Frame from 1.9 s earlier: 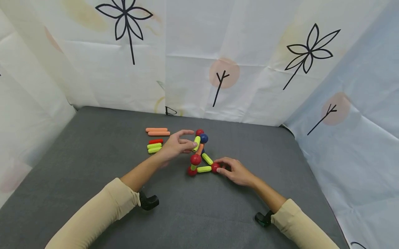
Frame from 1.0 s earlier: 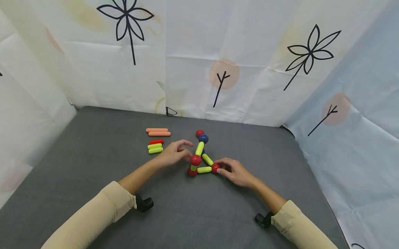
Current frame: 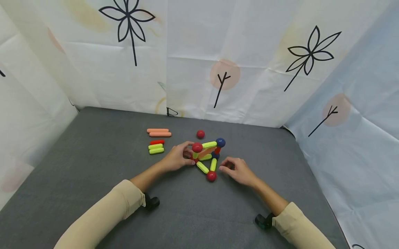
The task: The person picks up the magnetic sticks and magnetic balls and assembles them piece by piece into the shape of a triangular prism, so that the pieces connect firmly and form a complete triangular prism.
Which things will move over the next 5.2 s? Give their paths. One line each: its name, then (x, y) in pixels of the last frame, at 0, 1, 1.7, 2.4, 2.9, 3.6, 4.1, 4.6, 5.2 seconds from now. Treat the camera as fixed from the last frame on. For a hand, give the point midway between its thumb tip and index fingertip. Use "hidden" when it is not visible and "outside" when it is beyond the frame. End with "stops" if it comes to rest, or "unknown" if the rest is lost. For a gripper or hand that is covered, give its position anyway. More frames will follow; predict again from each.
lime green magnetic stick: (156, 151) (156, 151) (156, 150) (190, 159) (207, 168) stops
left hand: (194, 154) (186, 149) (152, 151) (189, 162) (207, 171) (204, 172) (189, 142) (200, 131) (199, 123)
right hand: (219, 168) (221, 160) stops

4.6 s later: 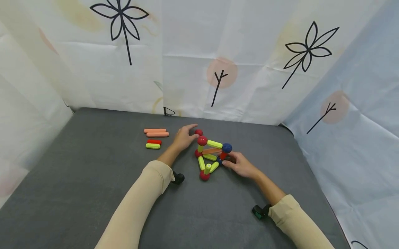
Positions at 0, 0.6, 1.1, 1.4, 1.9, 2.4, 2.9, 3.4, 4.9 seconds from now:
red magnetic ball: (198, 133) (197, 128) (204, 151) (210, 163) stops
long orange magnetic stick: (158, 134) (158, 134) (158, 134) (158, 134) (158, 134) (158, 134) (158, 134) (157, 134) (198, 158)
left hand: (197, 131) (196, 123) (205, 148) (211, 161) (209, 161) (170, 131) (151, 131) (152, 132) (198, 163)

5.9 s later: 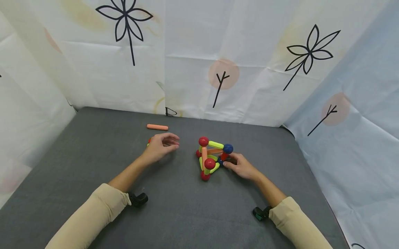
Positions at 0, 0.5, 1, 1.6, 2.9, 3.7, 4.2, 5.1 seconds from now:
lime green magnetic stick: (208, 172) (208, 172) (208, 172) (208, 172) (205, 172) (198, 155) stops
red magnetic ball: (210, 164) (210, 164) (210, 164) (210, 164) (208, 164) (200, 148) stops
long orange magnetic stick: (204, 157) (204, 157) (204, 157) (204, 157) (202, 159) (209, 149) stops
lime green magnetic stick: (154, 146) (154, 146) (161, 147) (199, 151) (206, 152) (210, 142) stops
left hand: (177, 145) (154, 146) (159, 147) (196, 147) (201, 167) (196, 155) (181, 140) (154, 124)
right hand: (220, 160) (220, 160) (221, 160) (220, 160) (220, 163) (217, 171) stops

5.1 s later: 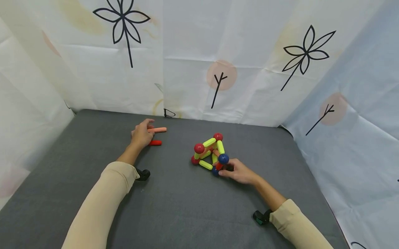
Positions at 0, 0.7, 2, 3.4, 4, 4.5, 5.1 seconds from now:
long orange magnetic stick: (157, 130) (162, 135) (208, 163) stops
short red magnetic stick: (155, 143) (155, 143) (155, 143) (154, 143) (161, 139) (199, 150) (209, 154)
left hand: (152, 126) (158, 133) (206, 163) (156, 142) (158, 138) (195, 148) (208, 152)

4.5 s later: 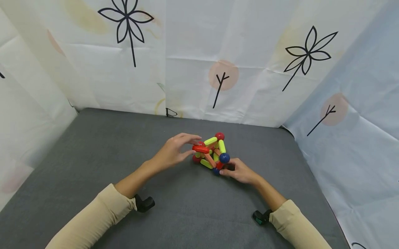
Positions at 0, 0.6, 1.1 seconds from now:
short red magnetic stick: (201, 149) (211, 153) (211, 152)
left hand: (197, 147) (210, 151) (208, 151)

